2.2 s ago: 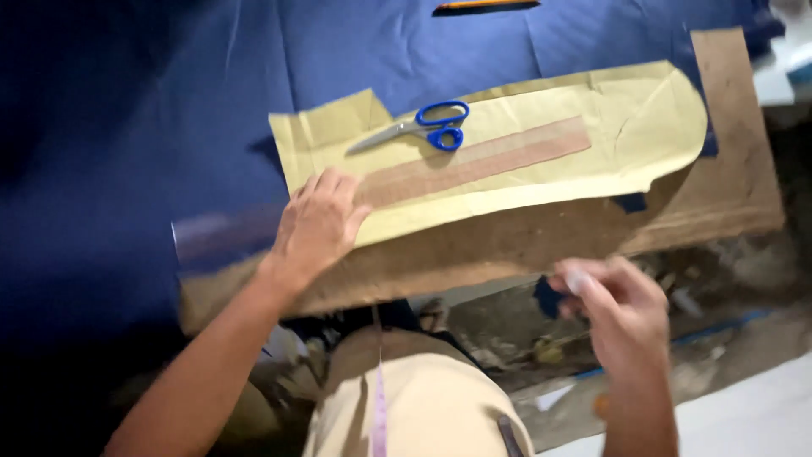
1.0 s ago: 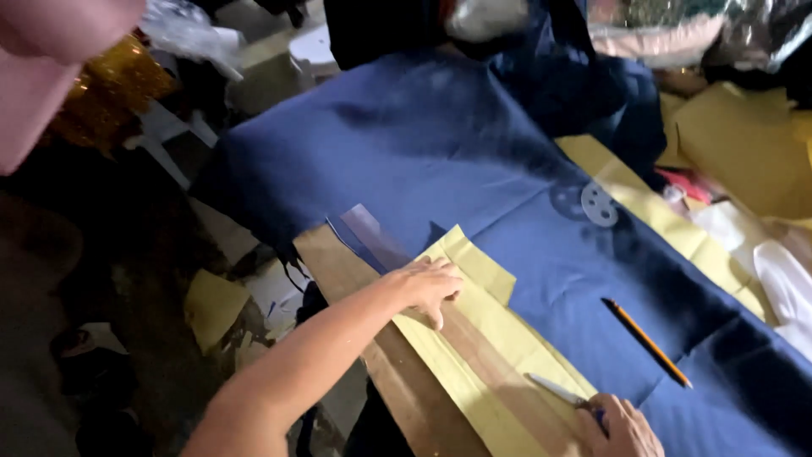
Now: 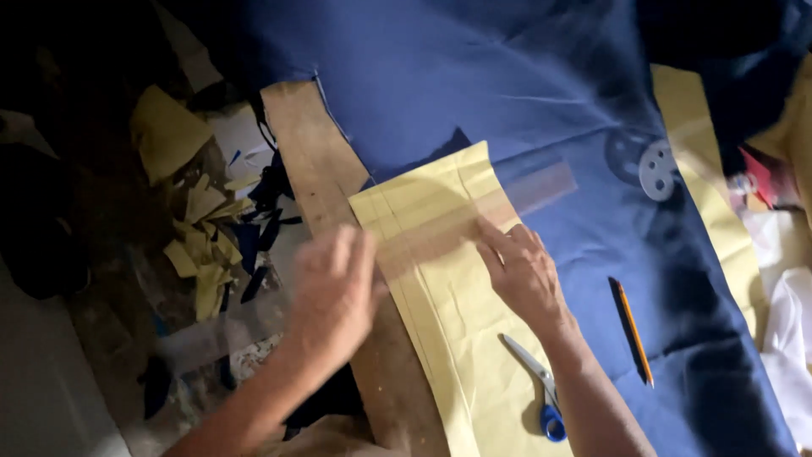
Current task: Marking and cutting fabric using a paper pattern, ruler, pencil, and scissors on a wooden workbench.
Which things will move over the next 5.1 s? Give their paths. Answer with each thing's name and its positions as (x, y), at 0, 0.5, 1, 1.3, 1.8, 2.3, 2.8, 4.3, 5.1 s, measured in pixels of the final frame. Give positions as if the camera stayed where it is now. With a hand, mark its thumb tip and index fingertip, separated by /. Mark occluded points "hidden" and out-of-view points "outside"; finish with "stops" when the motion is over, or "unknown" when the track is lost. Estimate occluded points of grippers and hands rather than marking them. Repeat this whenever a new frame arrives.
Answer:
long transparent ruler: (377, 261) (372, 258) (358, 260) (360, 261) (362, 258) (361, 258) (356, 264) (357, 264) (361, 254)
yellow paper pattern: (495, 381) (495, 381) (495, 381) (495, 381) (495, 381) (495, 381) (495, 381) (495, 381) (491, 343)
left hand: (382, 287)/(374, 234) (473, 288)/(447, 223) (465, 282)/(440, 221) (465, 280)/(441, 218) (466, 281)/(445, 220) (463, 279)/(445, 220) (463, 278)/(445, 220) (470, 280)/(449, 218) (474, 280)/(443, 214)
right hand: (483, 248)/(483, 220) (481, 231)/(478, 205) (478, 226)/(472, 203) (479, 226)/(475, 204) (482, 227)/(478, 204) (481, 227)/(479, 205) (482, 226)/(479, 204) (482, 224)/(480, 204) (456, 184)/(453, 161)

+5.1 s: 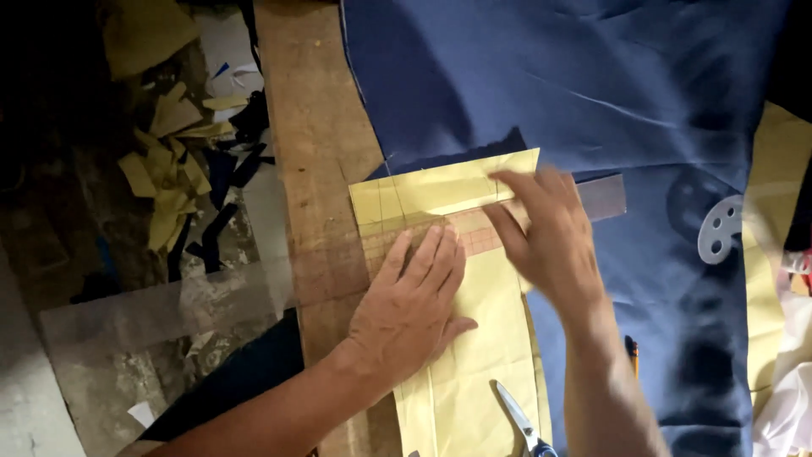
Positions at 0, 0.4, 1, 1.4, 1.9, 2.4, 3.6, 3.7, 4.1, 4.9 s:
long transparent ruler: (345, 264) (347, 260) (342, 260) (345, 259) (343, 263) (342, 266) (346, 225) (344, 219) (341, 210) (341, 207)
white tailor's chalk: hidden (462, 186) (446, 201) (434, 211) hidden hidden (490, 229) (491, 226) (488, 223) (497, 217)
left hand: (477, 326)/(461, 241) (474, 318)/(460, 240) (469, 312)/(456, 249) (472, 314)/(459, 242) (472, 319)/(457, 256) (477, 314)/(457, 248) (468, 283)/(449, 203) (470, 279)/(450, 198) (472, 274)/(449, 192) (479, 268)/(457, 185)
right hand: (487, 207)/(491, 176) (466, 189)/(478, 186) (488, 247)/(484, 238) (443, 209)/(437, 204) (407, 222)/(417, 232) (602, 201)/(585, 187) (497, 231)/(489, 225) (496, 228)/(487, 222) (499, 225)/(489, 223) (510, 217)/(500, 192)

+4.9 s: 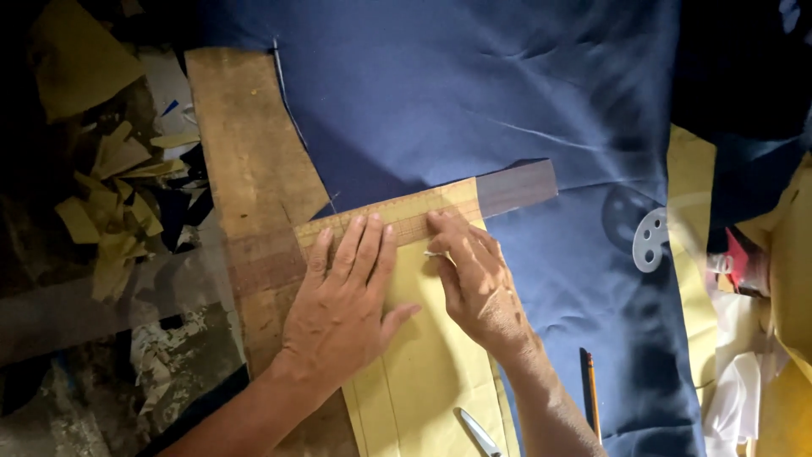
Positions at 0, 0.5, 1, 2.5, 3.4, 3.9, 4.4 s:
long transparent ruler: (274, 259) (268, 258) (270, 260) (344, 280) hidden hidden hidden
yellow paper pattern: (426, 406) (426, 406) (426, 406) (426, 406) (407, 371) hidden hidden
blue-handled scissors: (487, 443) (487, 443) (487, 443) (487, 443) (478, 449) outside outside
white tailor's chalk: (435, 254) (416, 209) (314, 218) (598, 286) stops
left hand: (421, 306)/(391, 228) (420, 310)/(391, 230) (423, 314)/(395, 230) (291, 315)/(259, 252) (468, 374)/(485, 352) unknown
right hand: (446, 254)/(432, 232) (423, 212)/(415, 209) (325, 205)/(324, 212) outside outside outside outside

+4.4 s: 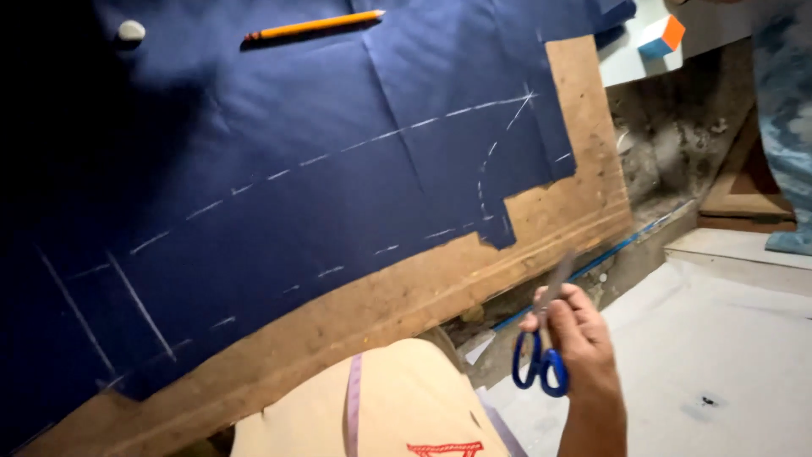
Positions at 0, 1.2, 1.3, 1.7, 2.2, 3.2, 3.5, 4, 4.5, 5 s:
blue-handled scissors: (546, 324) (558, 183) (562, 161) (566, 214) (578, 219) (578, 219) (575, 218) (575, 224) (543, 301) (512, 288)
navy blue fabric: (266, 140) (266, 140) (266, 140) (403, 164) (393, 144) (402, 151) (419, 134) (388, 158) (353, 175) (351, 166)
left hand: (119, 175)/(135, 170) (476, 257)/(446, 251) (474, 244)/(451, 240) (466, 225)/(466, 235) (465, 222)/(462, 227) (479, 216)/(491, 230) (491, 247)/(495, 247) (475, 202)/(475, 205) (481, 236)/(475, 233) (479, 232)/(473, 230)
right hand: (551, 301)/(537, 293) (579, 216)/(564, 212) (580, 194)/(568, 191) (607, 225)/(584, 213) (570, 105)/(561, 85) outside (601, 186)/(590, 176) (607, 244)/(606, 233) (575, 313)/(553, 324) (518, 311)/(520, 310)

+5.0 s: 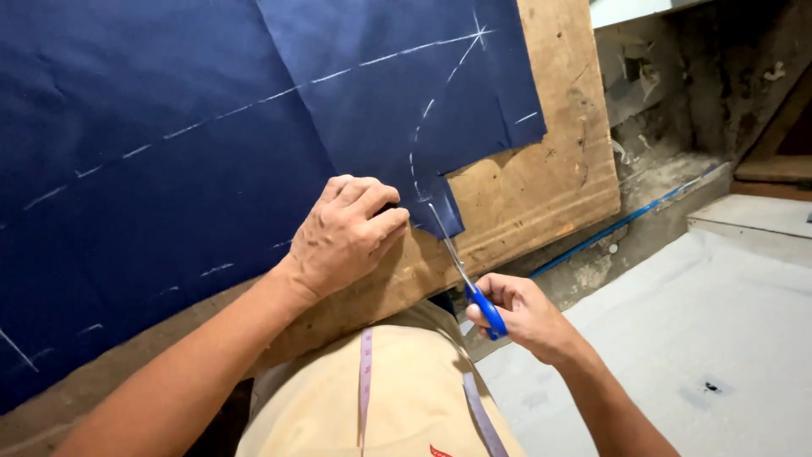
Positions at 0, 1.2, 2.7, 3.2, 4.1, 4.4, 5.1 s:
blue-handled scissors: (467, 282) (453, 269) (423, 237) (412, 230) (401, 199) (401, 196) (409, 168)
navy blue fabric: (216, 140) (210, 112) (204, 52) (205, 40) (211, 19) (213, 13) outside
left hand: (406, 222)/(399, 219) (398, 210)/(402, 210) (382, 155)/(401, 71) (383, 150)/(400, 70) (383, 150)/(401, 69) stops
right hand: (466, 312)/(471, 309) (445, 304)/(455, 304) (404, 260)/(417, 273) (387, 247)/(396, 261) (374, 207)/(380, 227) (380, 195)/(381, 218) (386, 167)/(382, 196)

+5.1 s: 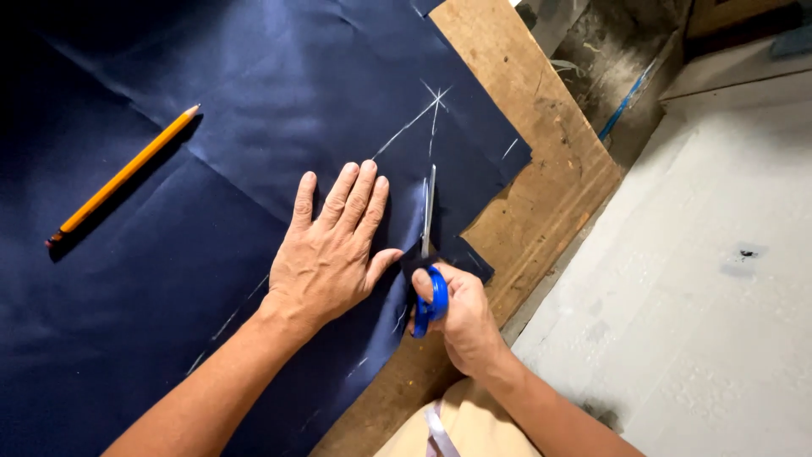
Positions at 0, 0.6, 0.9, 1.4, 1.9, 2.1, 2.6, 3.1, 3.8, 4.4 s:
blue-handled scissors: (426, 254) (426, 245) (427, 233) (431, 211) (435, 197) (436, 193) (438, 188) (440, 189) (478, 156) (485, 152)
navy blue fabric: (209, 222) (206, 214) (205, 206) (205, 203) (204, 199) (207, 197) (209, 193) (209, 190) (212, 196) (209, 213)
right hand: (413, 275)/(419, 297) (414, 260)/(417, 287) (414, 246)/(421, 272) (420, 223)/(427, 258) (425, 207)/(424, 235) (425, 207)/(429, 233) (427, 200)/(431, 227) (428, 207)/(433, 228) (483, 181)/(495, 196) (497, 175)/(517, 183)

